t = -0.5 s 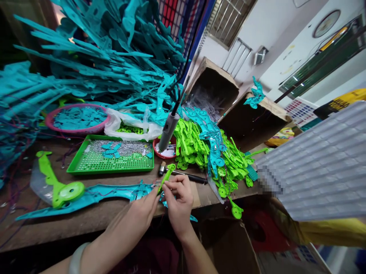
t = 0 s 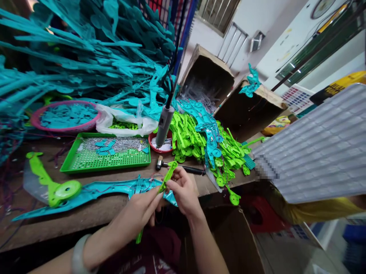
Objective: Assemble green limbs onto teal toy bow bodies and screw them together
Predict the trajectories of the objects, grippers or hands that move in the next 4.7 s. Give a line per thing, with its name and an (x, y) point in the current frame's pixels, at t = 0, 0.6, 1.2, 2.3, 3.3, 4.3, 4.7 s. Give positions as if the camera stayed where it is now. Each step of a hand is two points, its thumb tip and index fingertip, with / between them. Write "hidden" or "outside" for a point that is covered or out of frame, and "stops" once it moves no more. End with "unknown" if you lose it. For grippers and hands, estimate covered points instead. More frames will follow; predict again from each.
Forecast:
teal toy bow body: (112, 187) (120, 195) (123, 190) (128, 191) (121, 195) (123, 191) (123, 191)
green limb half with wire channel: (164, 184) (229, 183) (183, 195) (184, 191) (181, 187) stops
left hand: (164, 193)/(167, 199) (179, 193)/(178, 191) (159, 208)/(163, 203) (166, 203)/(166, 205) (161, 202)/(160, 209) (157, 201)/(169, 205) (155, 203)/(168, 205)
right hand: (166, 179)/(168, 174) (240, 187)/(242, 189) (201, 182)/(202, 189) (185, 197)/(184, 194) (177, 190)/(178, 193) (180, 198)/(176, 194) (182, 197)/(176, 193)

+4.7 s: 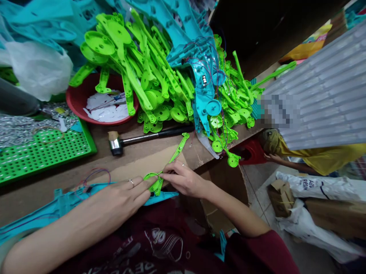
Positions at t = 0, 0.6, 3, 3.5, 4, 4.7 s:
green limb half with wire channel: (169, 164) (168, 167) hidden (130, 179) (143, 177) (156, 175)
translucent plastic blade insert: hidden hidden hidden hidden (195, 159) (166, 171)
right hand: (169, 180)/(159, 177) (165, 188)/(156, 183) unknown

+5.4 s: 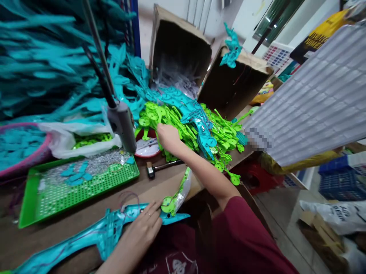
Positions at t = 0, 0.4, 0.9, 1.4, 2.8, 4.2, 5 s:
green limb half with wire channel: (177, 194) (175, 192) (170, 201) (176, 196) hidden hidden (161, 207)
green limb cover half: hidden (168, 155) (167, 150) (180, 79) (167, 190) (169, 191) (175, 171)
left hand: (153, 220)/(158, 223) (150, 220)/(157, 222) (149, 226)/(155, 225) (149, 223)/(158, 220) (144, 224)/(148, 227) (143, 223)/(145, 229) (141, 223)/(154, 213)
right hand: (163, 131)/(161, 130) (171, 137)/(169, 138) (173, 158)/(169, 151) (189, 85)/(190, 91) (161, 226)/(161, 204) (158, 224)/(165, 206) (166, 192)/(172, 182)

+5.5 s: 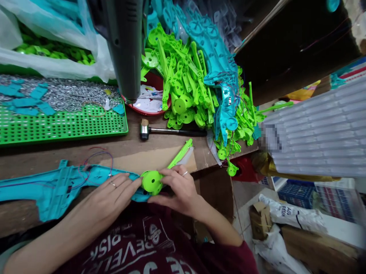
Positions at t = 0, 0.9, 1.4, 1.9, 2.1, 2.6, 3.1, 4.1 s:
translucent plastic blade insert: (186, 158) (186, 158) (186, 158) (184, 162) (186, 160) (181, 166) (180, 164) (173, 181)
green limb cover half: (166, 169) (167, 170) (165, 170) (166, 171) (169, 169) (166, 170) (167, 167) (169, 175)
left hand: (124, 193)/(142, 183) (128, 190)/(153, 176) (124, 189)/(150, 181) (129, 189)/(149, 181) (132, 193)/(151, 183) (134, 193)/(150, 178) (135, 189)/(151, 176) (128, 202)/(153, 190)
right hand: (148, 201)/(158, 184) (145, 202)/(158, 188) (150, 198)/(158, 184) (169, 184)/(161, 176) (168, 186)/(164, 178) (158, 195)/(155, 189) (155, 191)/(151, 188) (194, 156)/(195, 150)

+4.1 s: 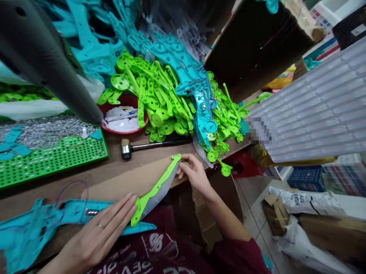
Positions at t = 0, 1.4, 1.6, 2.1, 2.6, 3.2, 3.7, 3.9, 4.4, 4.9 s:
translucent plastic blade insert: (160, 193) (160, 193) (160, 193) (161, 191) (162, 192) (161, 193) (160, 198) (160, 190) (132, 198) (142, 190)
green limb cover half: (156, 188) (158, 185) (158, 184) (159, 183) (159, 185) (156, 187) (157, 190) (157, 184) (124, 197) (134, 190)
gray electric screwdriver: (46, 61) (46, 61) (46, 61) (46, 61) (46, 61) (46, 61) (46, 61) (46, 61) (39, 49) (50, 87)
left hand: (115, 225)/(138, 207) (167, 183)/(162, 190) (168, 185)/(161, 191) (160, 190)/(158, 188) (161, 191)/(158, 191) (155, 195)/(159, 183) (156, 200)/(157, 194) (149, 199)/(152, 192) (88, 199)/(100, 180) (129, 203)/(139, 184)
right hand: (179, 162)/(180, 157) (178, 163)/(174, 161) (180, 162)/(173, 160) (177, 159)/(174, 159) (177, 160)/(175, 163) (166, 168)/(171, 170) (167, 172)/(169, 175) (166, 167)/(170, 173) outside outside/(9, 87)

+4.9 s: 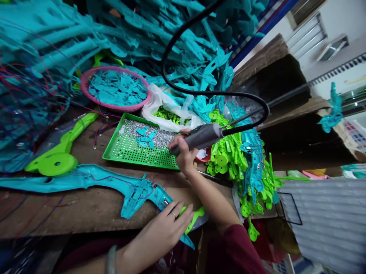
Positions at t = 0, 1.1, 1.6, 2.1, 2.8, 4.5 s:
green limb cover half: (193, 218) (201, 216) (203, 217) (201, 208) (200, 209) (203, 206)
gray electric screwdriver: (198, 139) (272, 216) (259, 209) hidden hidden (259, 211)
left hand: (185, 227)/(194, 213) (168, 246)/(189, 228) (171, 247)/(190, 230) (181, 231)/(194, 215) (181, 233)/(194, 216) (181, 229)/(194, 215)
right hand: (179, 136)/(182, 131) (249, 201)/(252, 197) (239, 199)/(240, 194) unknown

